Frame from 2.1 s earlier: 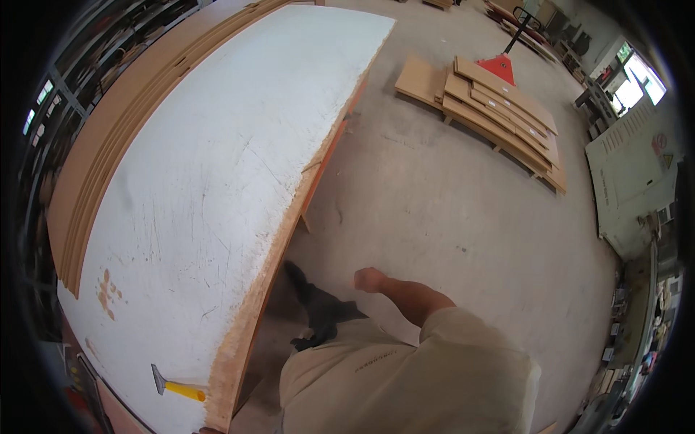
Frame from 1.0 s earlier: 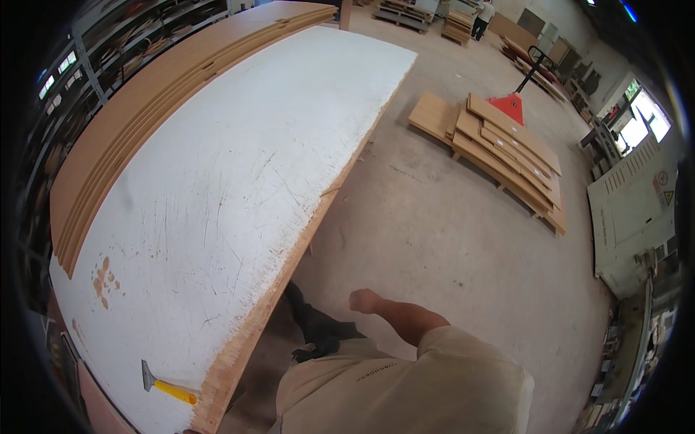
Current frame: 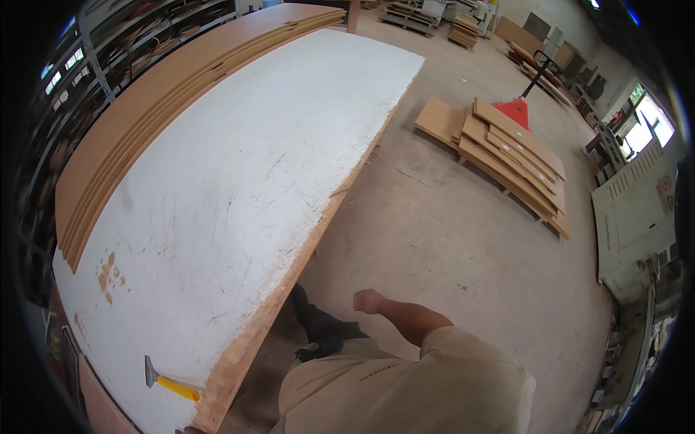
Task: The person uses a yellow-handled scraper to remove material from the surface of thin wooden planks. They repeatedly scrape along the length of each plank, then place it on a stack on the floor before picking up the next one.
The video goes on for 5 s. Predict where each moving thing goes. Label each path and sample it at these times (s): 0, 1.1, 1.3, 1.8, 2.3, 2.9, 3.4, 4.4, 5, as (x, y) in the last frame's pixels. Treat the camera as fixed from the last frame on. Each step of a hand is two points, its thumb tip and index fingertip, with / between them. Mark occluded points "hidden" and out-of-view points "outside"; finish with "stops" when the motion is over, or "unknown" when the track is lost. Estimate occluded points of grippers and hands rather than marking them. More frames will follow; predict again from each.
left hand: (183, 427)/(177, 431) (194, 417)/(183, 423) (192, 415)/(182, 420) (192, 417)/(181, 422) (192, 416)/(182, 422) (195, 425)/(185, 428) (182, 429)/(175, 432) stops
right hand: (354, 308)/(356, 304) (354, 276)/(357, 272) (349, 264)/(346, 262) (337, 277)/(335, 277) (341, 277)/(340, 277) (337, 294)/(342, 287) (348, 311)/(352, 307) (352, 306)/(355, 301) (356, 306)/(358, 300)

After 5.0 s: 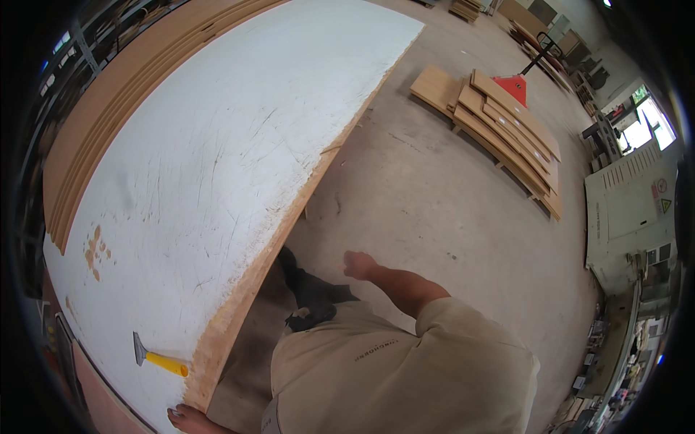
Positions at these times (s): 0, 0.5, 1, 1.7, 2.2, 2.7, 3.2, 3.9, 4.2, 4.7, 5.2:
cigarette: hidden hidden (336, 390) hidden hidden hidden hidden hidden (422, 185) (412, 241) hidden
left hand: (176, 404)/(171, 408) (175, 403)/(171, 408) (175, 404)/(170, 408) (175, 406)/(171, 409) (175, 405)/(170, 409) (172, 403)/(167, 407) (180, 417)/(171, 423) (207, 286)/(194, 283) stops
right hand: (346, 271)/(347, 265) (339, 258)/(336, 253) (316, 360)/(329, 359) outside outside outside (611, 331)/(548, 383) (606, 198)/(588, 226) (425, 178)/(433, 173) (415, 244)/(416, 243) (386, 235)/(385, 233)

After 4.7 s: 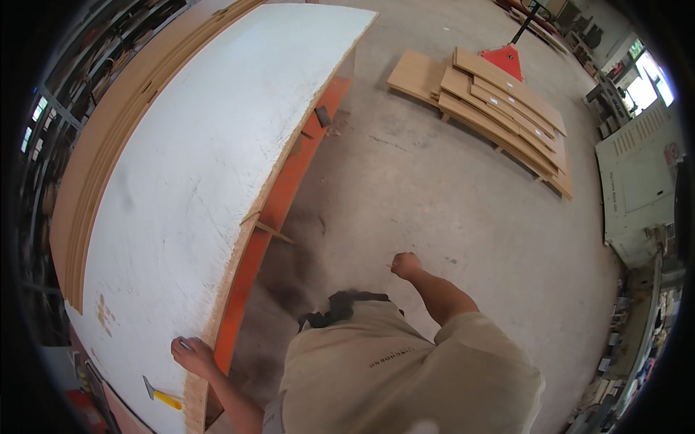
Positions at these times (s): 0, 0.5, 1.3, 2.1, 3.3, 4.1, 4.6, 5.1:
long narrow wooden plank: hidden hidden (75, 341) (75, 341) (75, 341) (87, 299) (102, 265) (154, 279)
left hand: (187, 340)/(179, 338) (189, 341)/(180, 337) (192, 340)/(184, 336) (198, 329)/(186, 329) (217, 350)/(206, 346) (211, 353)/(200, 350) (206, 355)/(195, 353) (181, 394)/(186, 404)
right hand: (393, 269)/(394, 267) (358, 265)/(357, 262) (372, 267)/(373, 264) (286, 290)/(278, 289) (109, 341)/(94, 346) (102, 231)/(94, 230) (149, 156)/(140, 161) (269, 106)/(251, 104)

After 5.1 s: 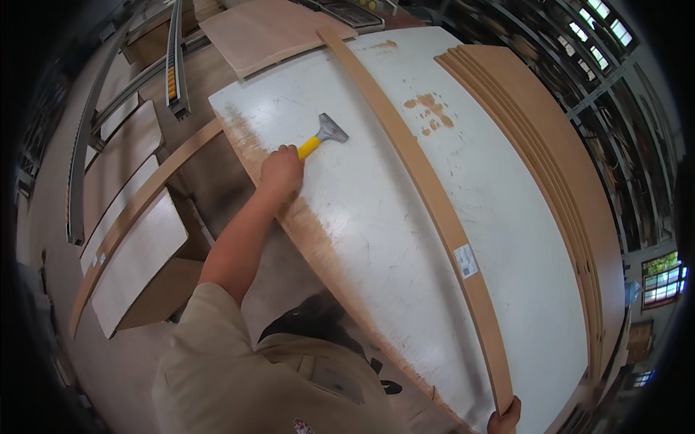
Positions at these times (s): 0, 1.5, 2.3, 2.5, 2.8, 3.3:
yellow-handled scraper: (311, 144) (423, 276) (480, 401) (462, 419) (438, 400) (429, 356)
long narrow wooden plank: (434, 201) (410, 289) (458, 343) stops
left hand: (305, 164)/(290, 157) (412, 304)/(406, 289) (437, 373)/(462, 359) (421, 348)/(447, 335) (420, 339)/(446, 336) (423, 345)/(442, 331)
right hand: (500, 412)/(512, 397) (507, 409)/(506, 403) (471, 398)/(468, 393) (451, 413)/(451, 409) (433, 400)/(439, 390) (434, 354)/(438, 345)

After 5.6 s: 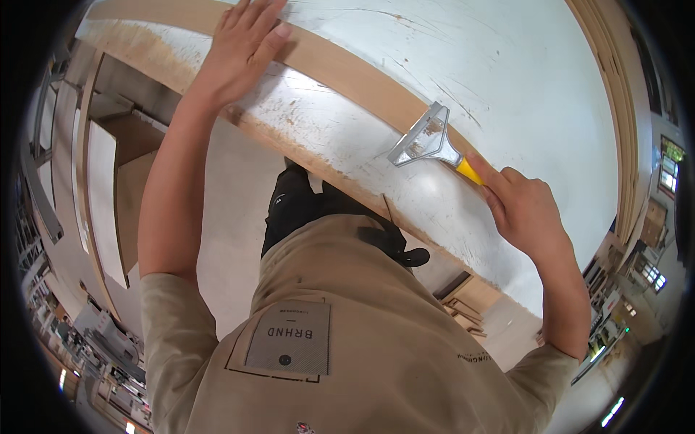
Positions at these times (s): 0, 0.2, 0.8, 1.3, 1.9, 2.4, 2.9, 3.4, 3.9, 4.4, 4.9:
yellow-handled scraper: (462, 166) (442, 140) (307, 40) (254, 21) outside (101, 4) hidden (93, 76) (166, 224) (253, 320) (218, 223)
long narrow wooden plank: (375, 92) (367, 88) (297, 52) (335, 71) (263, 24) (309, 29) (239, 24) (305, 17) stops
left hand: (279, 30)/outside (271, 29)/outside (176, 137)/(180, 125) (275, 107)/(285, 59) (184, 39)/(193, 11) (200, 48)/(227, 13) (113, 52)/(123, 36) unknown
right hand: (490, 192)/(473, 154) (474, 165)/(449, 126) (335, 52)/(310, 24) (273, 30)/(252, 5) outside unknown

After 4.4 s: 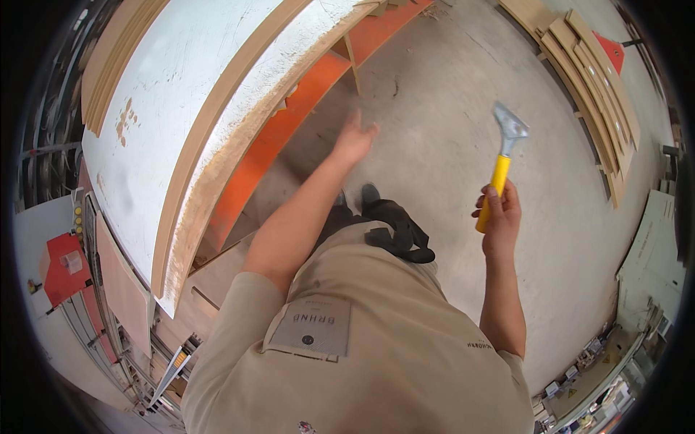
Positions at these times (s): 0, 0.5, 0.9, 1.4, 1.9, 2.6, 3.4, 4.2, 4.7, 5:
yellow-handled scraper: (502, 166) (357, 119) (193, 184) (207, 125) (252, 63) outside outside outside outside outside
long narrow wooden plank: (226, 87) (226, 87) (226, 87) (277, 57) (303, 30) (316, 19) (313, 20) outside outside outside
left hand: (370, 120)/(360, 111) (376, 144)/(372, 132) (201, 190)/(200, 188) (204, 132)/(200, 137) (251, 67)/(241, 77) outside/(294, 9) outside outside outside outside
right hand: (490, 188)/(492, 176) (361, 161)/(363, 125) (260, 220)/(246, 210) (200, 181)/(200, 178) (202, 154)/(202, 148) (233, 92)/(232, 90) (253, 45)/(239, 35) outside outside outside

